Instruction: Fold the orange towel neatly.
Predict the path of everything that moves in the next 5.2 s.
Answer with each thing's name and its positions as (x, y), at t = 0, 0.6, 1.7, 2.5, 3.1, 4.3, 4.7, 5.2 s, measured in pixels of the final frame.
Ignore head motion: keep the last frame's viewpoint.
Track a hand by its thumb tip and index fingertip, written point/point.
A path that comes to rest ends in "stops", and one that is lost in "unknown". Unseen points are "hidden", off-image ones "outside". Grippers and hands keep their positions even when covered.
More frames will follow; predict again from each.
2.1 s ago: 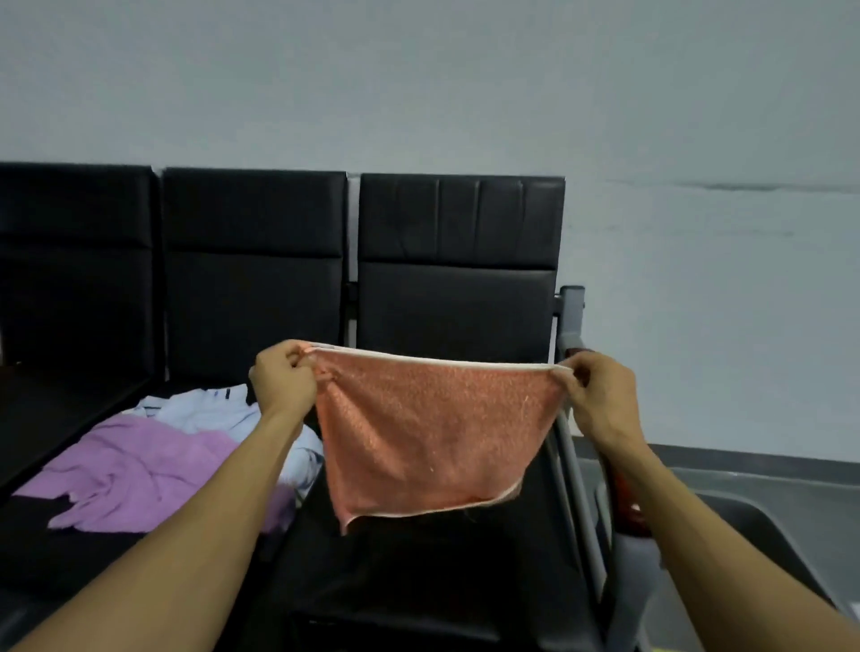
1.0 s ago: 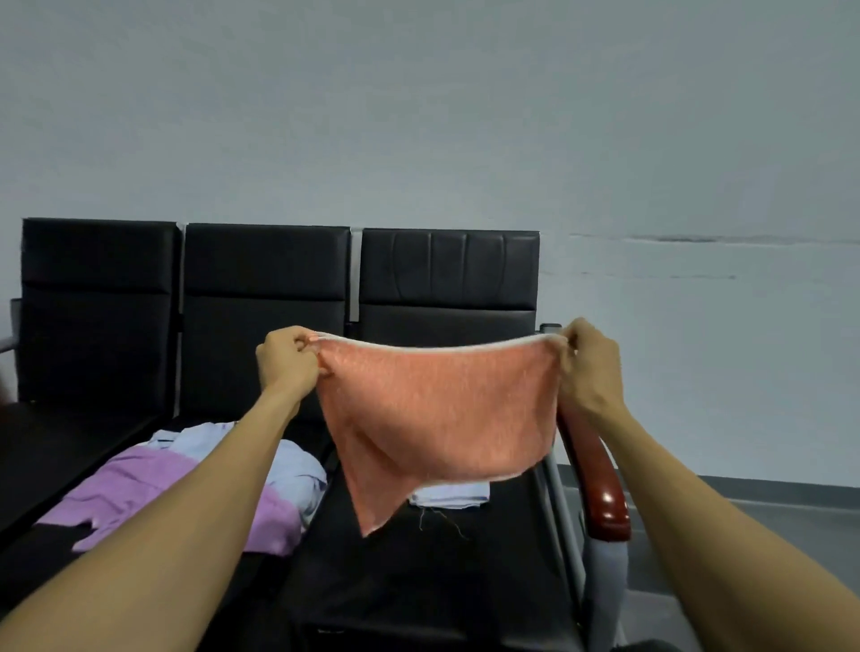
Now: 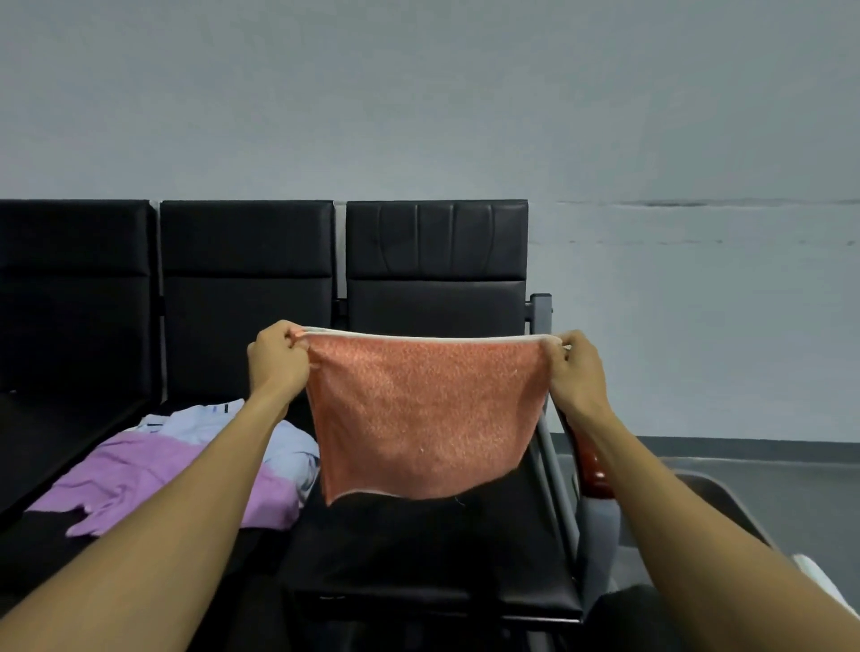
orange patterned towel: (425, 414) (432, 525) (435, 552) (437, 545) (436, 553) (407, 541) (406, 536) (413, 504)
left hand: (287, 348)/(308, 342) (325, 405)/(334, 413) (410, 456)/(407, 462) (424, 454)/(422, 461) (429, 500)/(422, 496) (383, 462)/(385, 455) (387, 456)/(385, 449) (383, 417)/(394, 407)
right hand: (551, 336)/(548, 348) (540, 386)/(537, 396) (445, 460)/(446, 469) (438, 464)/(433, 470) (452, 480)/(439, 465) (450, 473)/(457, 483) (451, 463)/(446, 453) (474, 412)/(473, 424)

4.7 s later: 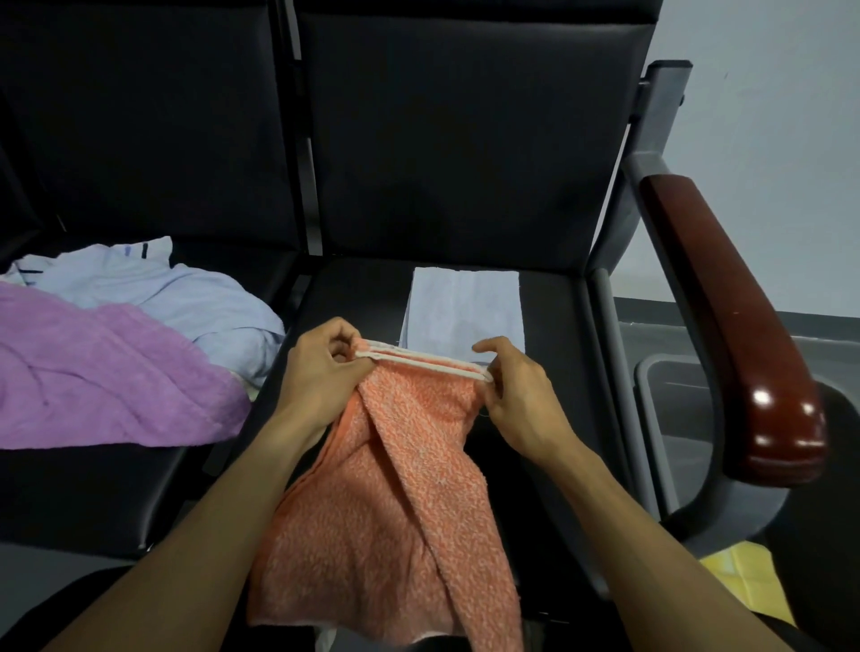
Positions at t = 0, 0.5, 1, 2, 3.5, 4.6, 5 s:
orange patterned towel: (396, 495) (406, 486) (481, 354) (489, 452) (449, 457) (442, 450) (439, 447)
left hand: (370, 362)/(365, 354) (349, 318)/(372, 298) (273, 192)/(329, 165) (332, 298)/(374, 310) (408, 336)/(421, 332) (381, 448)/(423, 393) (398, 453)/(415, 387)
right hand: (477, 378)/(470, 361) (548, 323)/(541, 347) (774, 110)/(785, 176) (727, 294)/(683, 326) (517, 363)/(510, 366) (493, 464)/(491, 389) (476, 469)/(489, 389)

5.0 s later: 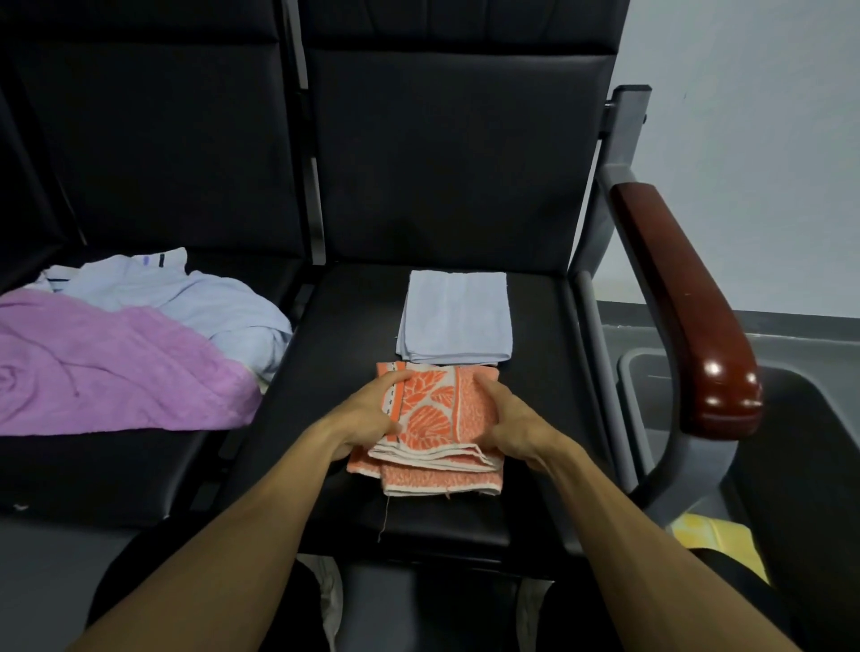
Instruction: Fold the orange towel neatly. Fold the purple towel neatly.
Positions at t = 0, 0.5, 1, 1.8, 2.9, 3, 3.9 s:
orange patterned towel: (435, 428) (438, 426) (436, 429) (442, 434) (454, 309) stops
purple towel: (112, 367) (112, 367) (112, 367) (112, 367) (112, 367) (112, 367) (82, 358)
left hand: (398, 432)/(412, 373) (411, 393)/(413, 362) (436, 415)/(429, 370) (408, 398)/(394, 375) (403, 335)/(393, 292) (351, 343)/(337, 306) (195, 358)/(189, 343)
right hand: (469, 443)/(480, 374) (466, 412)/(482, 381) (439, 416)/(464, 372) (491, 389)/(487, 371) (423, 323)/(428, 287) (363, 344)/(365, 316) (236, 351)/(229, 353)

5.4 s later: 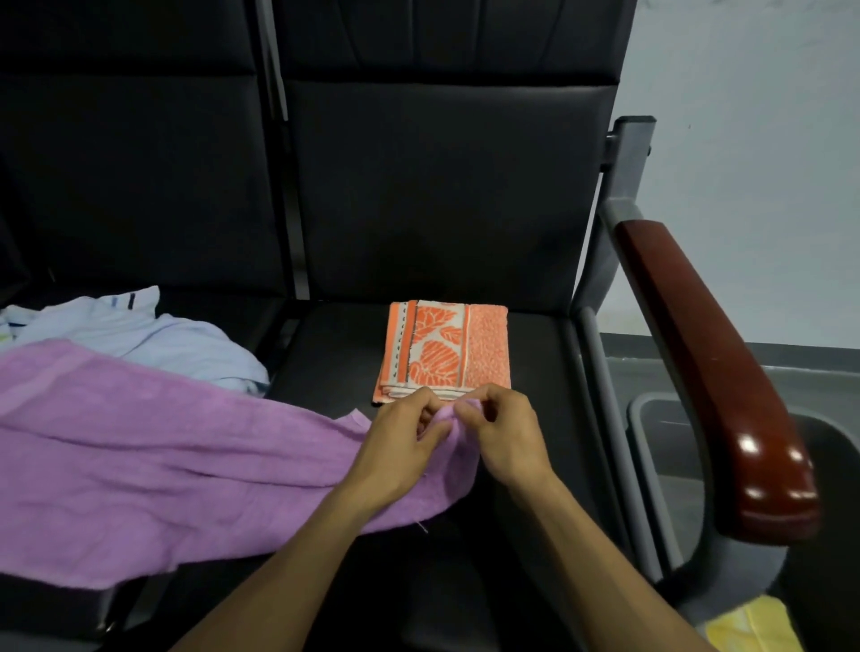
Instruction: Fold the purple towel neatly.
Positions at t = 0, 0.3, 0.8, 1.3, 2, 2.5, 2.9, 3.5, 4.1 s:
purple towel: (202, 464) (178, 460) (160, 482) (186, 492) (246, 496) (294, 498) (334, 500) (370, 503) (376, 505)
left hand: (448, 416)/(446, 421) (425, 402)/(417, 406) (418, 419)/(410, 422) (421, 431)/(410, 435) (423, 432)/(417, 429) (416, 421)/(410, 423) stops
right hand: (461, 400)/(460, 409) (519, 374)/(506, 384) (421, 444)/(433, 412) (427, 430)/(432, 443) (427, 431)/(434, 433) (463, 406)/(468, 400) (422, 441)/(429, 418) (465, 427)/(475, 419) (459, 417)/(466, 424)

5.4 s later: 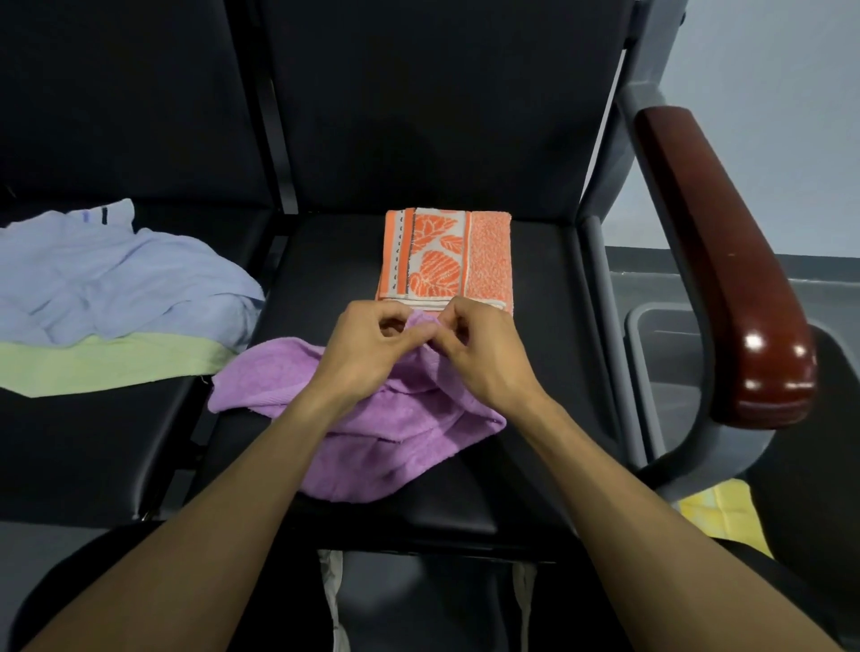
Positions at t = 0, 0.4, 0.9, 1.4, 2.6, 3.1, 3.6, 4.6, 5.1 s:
purple towel: (376, 414) (374, 404) (363, 405) (365, 401) (382, 390) (388, 373) (399, 340) (441, 372) (425, 565)
left hand: (434, 319)/(436, 326) (350, 317)/(358, 320) (297, 324)/(307, 330) (273, 318)/(281, 332) (244, 320)/(256, 327) (210, 291)/(231, 296) outside/(41, 150) unknown
right hand: (425, 321)/(442, 340) (480, 370)/(494, 376) (469, 377)/(495, 380) (492, 405)/(535, 397) (540, 365)/(548, 360) (582, 330)/(587, 339) outside/(825, 138) unknown

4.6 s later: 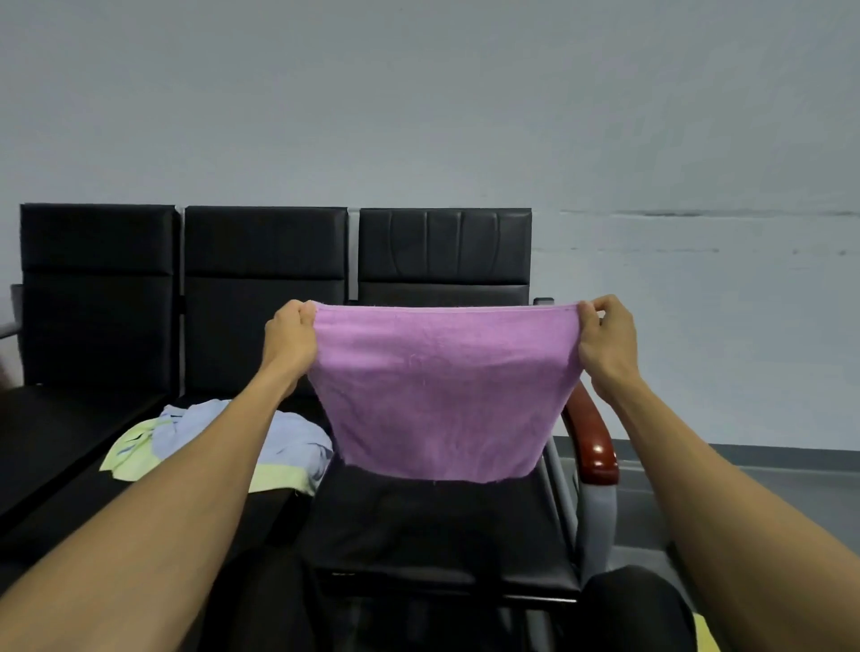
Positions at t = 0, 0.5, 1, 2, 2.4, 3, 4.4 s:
purple towel: (443, 390) (439, 495) (440, 505) (446, 536) (444, 535) (445, 535) (425, 529)
left hand: (303, 302)/(316, 320) (332, 354)/(330, 380) (355, 413)/(357, 421) (434, 458)/(431, 465) (433, 457)/(432, 461) (442, 486)/(436, 477) (394, 465)/(395, 458)
right hand: (587, 299)/(581, 313) (570, 341)/(567, 351) (527, 405)/(524, 414) (441, 453)/(442, 458) (437, 456)/(442, 460) (474, 464)/(457, 451) (456, 462)/(470, 469)

